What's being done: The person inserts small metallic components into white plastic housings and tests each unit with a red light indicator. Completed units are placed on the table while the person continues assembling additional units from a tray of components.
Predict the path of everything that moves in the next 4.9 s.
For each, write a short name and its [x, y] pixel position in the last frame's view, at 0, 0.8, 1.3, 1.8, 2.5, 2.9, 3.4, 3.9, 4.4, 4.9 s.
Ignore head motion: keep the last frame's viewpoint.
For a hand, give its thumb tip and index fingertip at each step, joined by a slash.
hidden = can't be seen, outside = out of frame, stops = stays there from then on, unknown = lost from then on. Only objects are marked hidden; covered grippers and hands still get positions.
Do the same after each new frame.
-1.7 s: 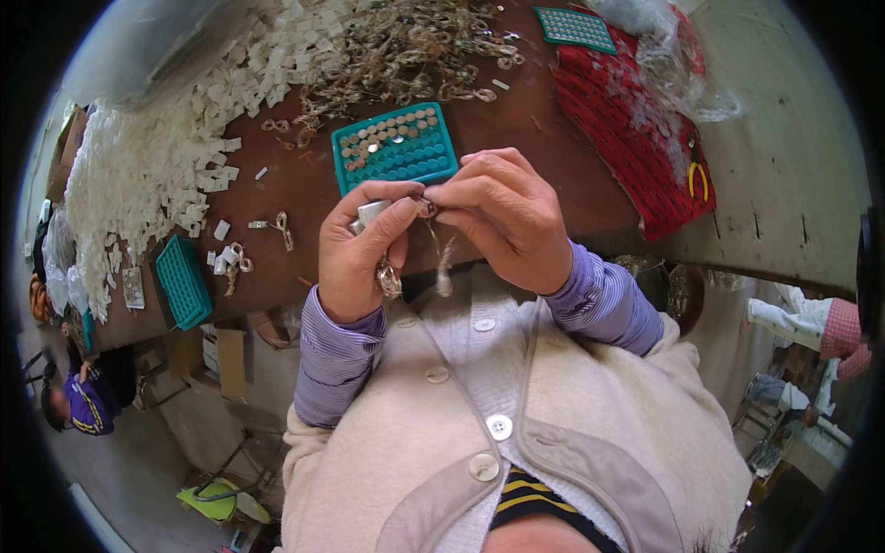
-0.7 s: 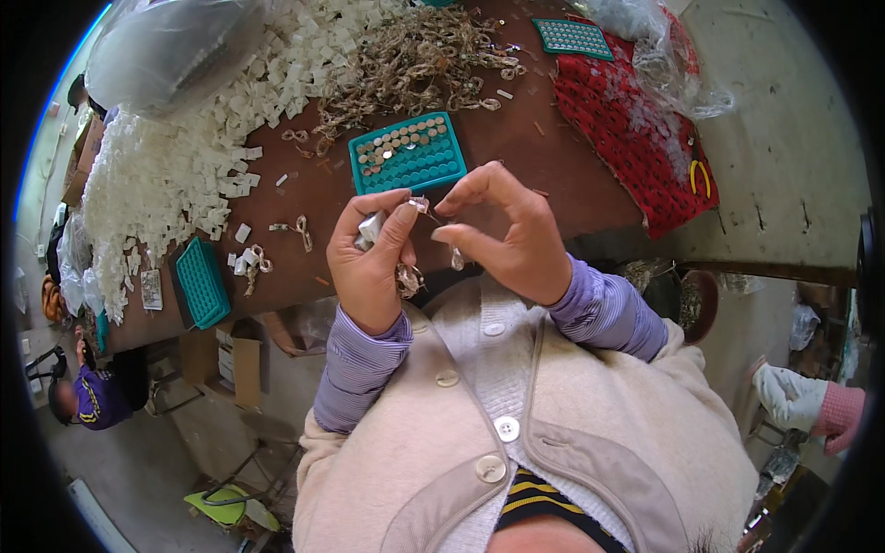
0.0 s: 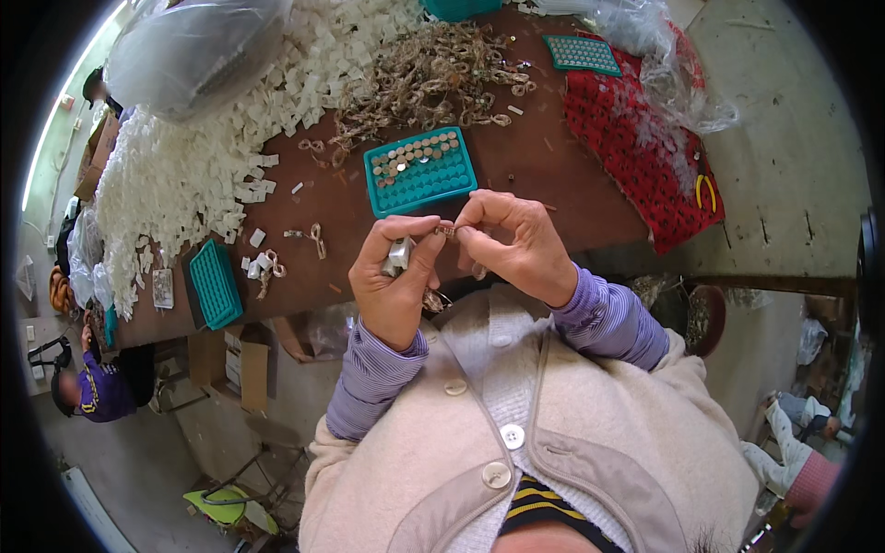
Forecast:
bunch of assembled LED string units: [411, 272] [357, 224] [331, 200] [290, 219] [356, 247] [382, 260] [401, 265] [399, 278] [405, 258] [407, 253]
coiled LED wire with metal contact: [459, 246] [440, 225] [378, 226] [365, 203] [397, 234] [447, 220] [440, 233] [459, 272] [442, 235] [442, 226]
white hinged plastic housing: hidden hidden [363, 178] [329, 167] [378, 213] [398, 210] [413, 217] [419, 228] [417, 196] [421, 192]
small silver button batteries: hidden hidden hidden hidden hidden hidden hidden hidden [453, 144] [453, 171]
left hand: [438, 236]/[431, 221] [240, 202]/[236, 186] [343, 197]/[346, 174] [295, 179]/[287, 160] [393, 233]/[365, 223] [406, 220]/[405, 208] [422, 225]/[417, 207] [411, 236]/[415, 236] [405, 213]/[417, 201] [416, 215]/[420, 197]
right hand: [459, 243]/[459, 243] [451, 222]/[447, 220] [404, 222]/[409, 221] [354, 180]/[354, 180] [410, 234]/[412, 227] [441, 223]/[448, 216] [453, 229]/[461, 226] [447, 246]/[458, 237] [463, 158]/[458, 150] [459, 176]/[463, 167]

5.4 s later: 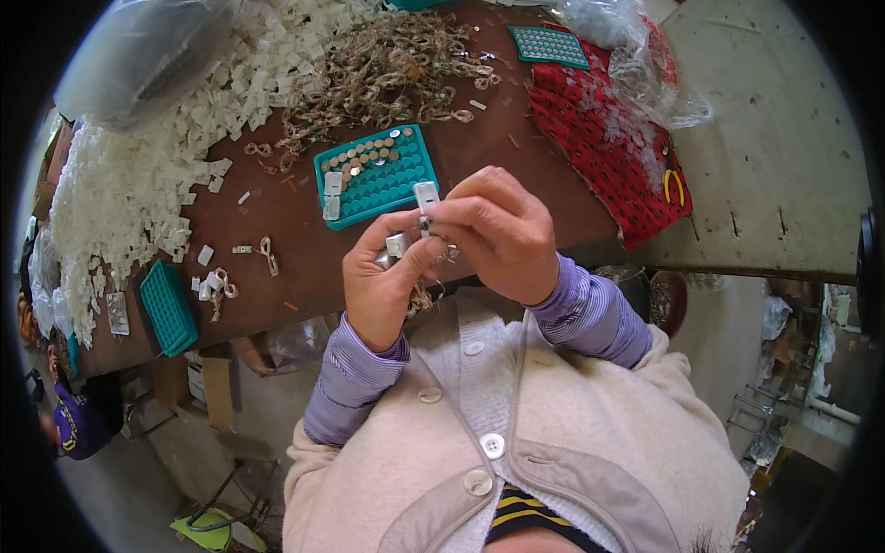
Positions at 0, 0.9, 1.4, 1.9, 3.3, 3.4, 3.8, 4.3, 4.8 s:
bunch of assembled LED string units: [404, 268] [398, 261] [405, 269] [468, 255] [540, 232] [544, 222] [518, 216] [514, 214] [499, 234]
coiled LED wire with metal contact: [447, 250] [439, 249] [433, 265] [527, 232] hidden hidden [564, 193] [563, 187] [509, 250]
white hinged plastic housing: [427, 206] [422, 204] [435, 220] [499, 208] [567, 197] [568, 196] [543, 188] [538, 173] [533, 199]
left hand: [436, 241]/[425, 216] [431, 237]/[422, 216] [427, 240]/[433, 229] [494, 223]/[491, 214] [559, 195]/[561, 187] [565, 203]/[563, 186] [531, 178]/[538, 178] [528, 169]/[537, 157] [524, 204]/[522, 197]
right hand: [444, 231]/[441, 216] [433, 221]/[441, 210] [449, 214]/[441, 191] [512, 234]/[534, 223] [564, 207]/[583, 188] [564, 207]/[584, 191] [587, 199]/[598, 186] [588, 171]/[597, 170] [545, 212]/[554, 206]

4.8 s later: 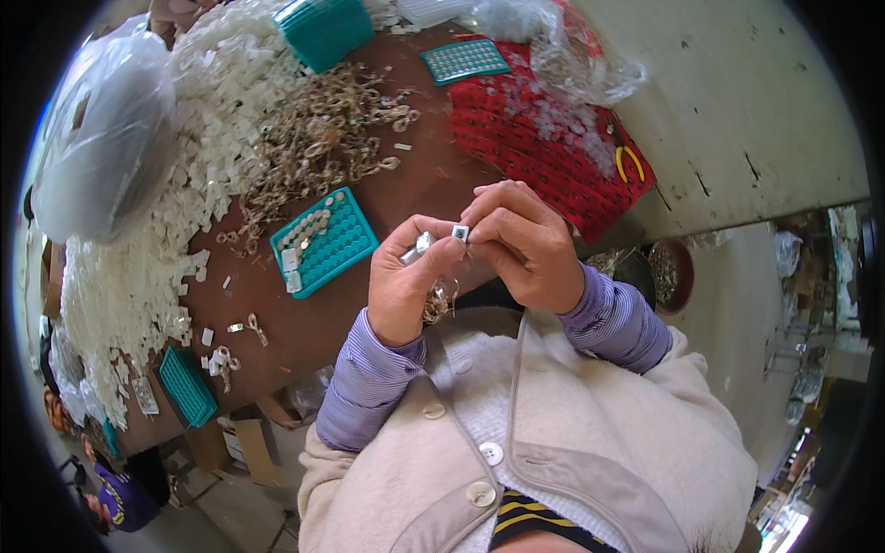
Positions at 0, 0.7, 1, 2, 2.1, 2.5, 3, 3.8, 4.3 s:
bunch of assembled LED string units: [430, 276] [386, 293] [397, 280] [359, 323] [353, 330] [338, 350] [240, 347] stops
white hinged plastic housing: [290, 270] [290, 270] [290, 270] [290, 270] [290, 270] [290, 270] [290, 270] [302, 293] [315, 310]
coiled LED wire with metal contact: hidden [455, 171] [455, 204] [380, 272] [378, 275] [354, 297] [393, 263] [347, 334] [371, 338]
left hand: [451, 240]/[452, 231] [367, 235]/[385, 257] [416, 237]/[404, 205] [367, 280]/[362, 271] [362, 282]/[356, 273] [344, 314]/[321, 289] [211, 294]/[199, 288] [322, 303]/[303, 274] [338, 326]/[313, 316]
right hand: [473, 242]/[477, 235] [463, 172]/[462, 162] [479, 208]/[474, 199] [405, 270]/[398, 274] [406, 269]/[404, 268] [371, 289]/[364, 291] [390, 247]/[386, 246] [341, 319]/[340, 313] [347, 312]/[351, 313]

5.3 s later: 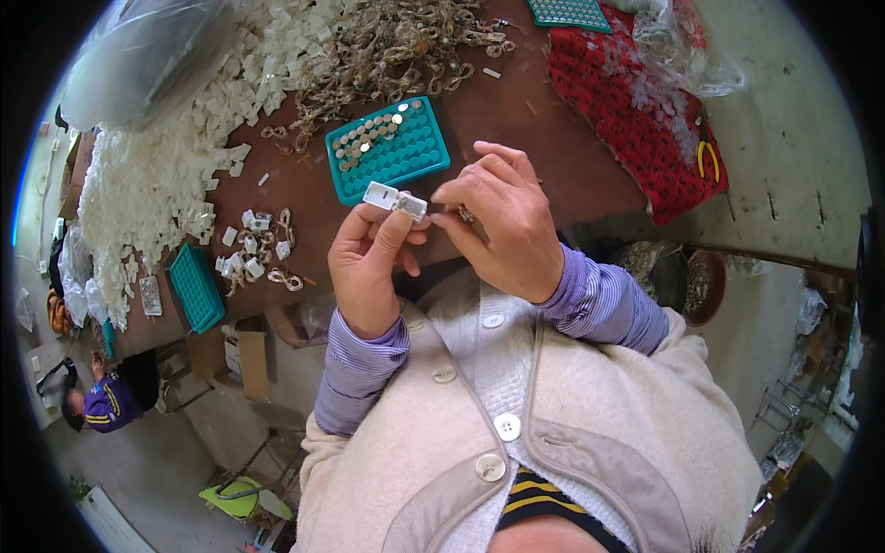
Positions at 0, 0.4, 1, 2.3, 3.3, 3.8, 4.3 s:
white hinged plastic housing: [396, 202] [355, 185] [342, 168] [358, 156] [425, 159] [490, 137] [520, 122]
coiled LED wire with metal contact: [445, 212] [402, 220] [390, 211] [396, 191] [439, 208] [516, 167] hidden
small silver button batteries: hidden hidden [385, 134] [391, 126] [422, 169] hidden hidden
left hand: [401, 213]/[403, 206] [359, 206]/[365, 195] [338, 192]/[356, 174] [370, 176]/[373, 162] [423, 176]/[436, 160] [482, 150]/[482, 143] [500, 127]/[510, 133]
right hand: [443, 215]/[451, 213] [406, 184]/[401, 169] [410, 144]/[403, 136] [409, 134]/[398, 124] [449, 154]/[447, 140] [494, 161]/[516, 144] [524, 151]/[535, 133]

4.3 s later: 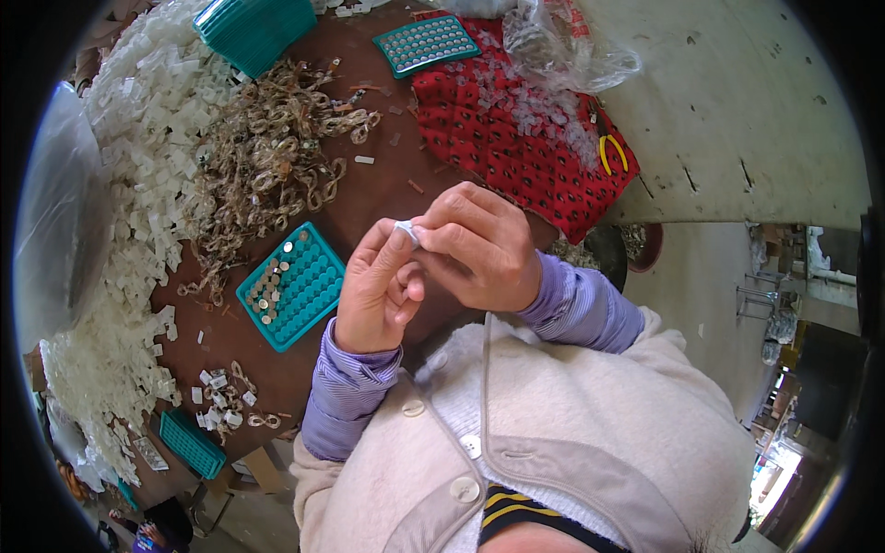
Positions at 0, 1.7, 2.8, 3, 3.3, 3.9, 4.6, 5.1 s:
white hinged plastic housing: [407, 231] [293, 297] [308, 346] [312, 349] [284, 354] [238, 360] [280, 377] [303, 372]
coiled LED wire with metal contact: hidden [336, 317] [344, 333] hidden hidden hidden hidden hidden
coiled LED wire with metal contact: hidden [323, 182] [355, 292] [350, 303] [328, 305] [296, 369] [316, 339] [348, 329]
white hinged plastic housing: hidden hidden hidden hidden hidden [242, 304] [290, 334] [314, 331]
left hand: [390, 230]/[401, 232] [269, 300]/[290, 267] [334, 308]/[319, 293] [333, 309]/[311, 288] [263, 328]/[245, 309] [255, 333]/[237, 322] [314, 348]/[286, 339] [332, 341]/[319, 326]
right hand: [420, 253]/[425, 238] [333, 191]/[343, 174] [379, 293]/[377, 276] [368, 297]/[365, 289] [346, 298]/[339, 306] [314, 349]/[310, 353] [328, 344]/[332, 340] [354, 321]/[362, 320]

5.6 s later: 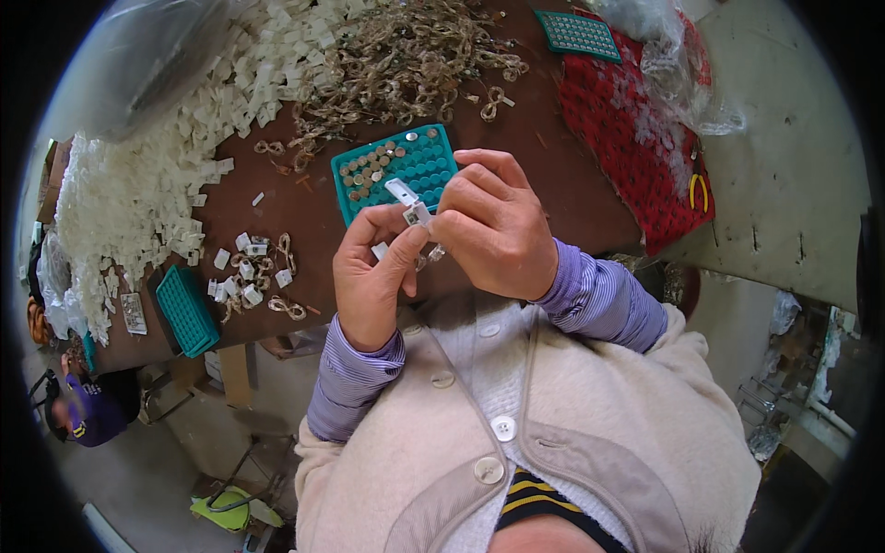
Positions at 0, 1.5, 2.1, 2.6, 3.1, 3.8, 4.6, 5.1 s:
white hinged plastic housing: [380, 252] [359, 245] [374, 246] [393, 243] [422, 242] [472, 184] hidden hidden
coiled LED wire with metal contact: hidden hidden hidden hidden hidden [510, 211] [508, 235] [494, 239]
coiled LED wire with metal contact: [433, 253] [425, 253] [433, 259] [447, 257] [466, 253] [524, 185] [550, 214] [566, 204]
white hinged plastic housing: [409, 203] [386, 191] [400, 199] [429, 192] [468, 210] [508, 169] [516, 186] [519, 187]
small silver button batteries: hidden [389, 209] [401, 215] [422, 209] [460, 215] hidden hidden hidden
left hand: [414, 230]/[407, 218] [387, 220]/[390, 199] [419, 227]/[408, 204] [436, 227]/[433, 204] [455, 225]/[461, 202] [501, 169]/[506, 163] [507, 187]/[521, 171] [512, 187]/[523, 167]
right hand: [434, 234]/[442, 224] [421, 190]/[415, 178] [419, 214]/[430, 206] [452, 219]/[450, 203] [485, 205]/[497, 196] [609, 84]/[613, 80] [627, 120]/[629, 116] [576, 167]/[581, 162]

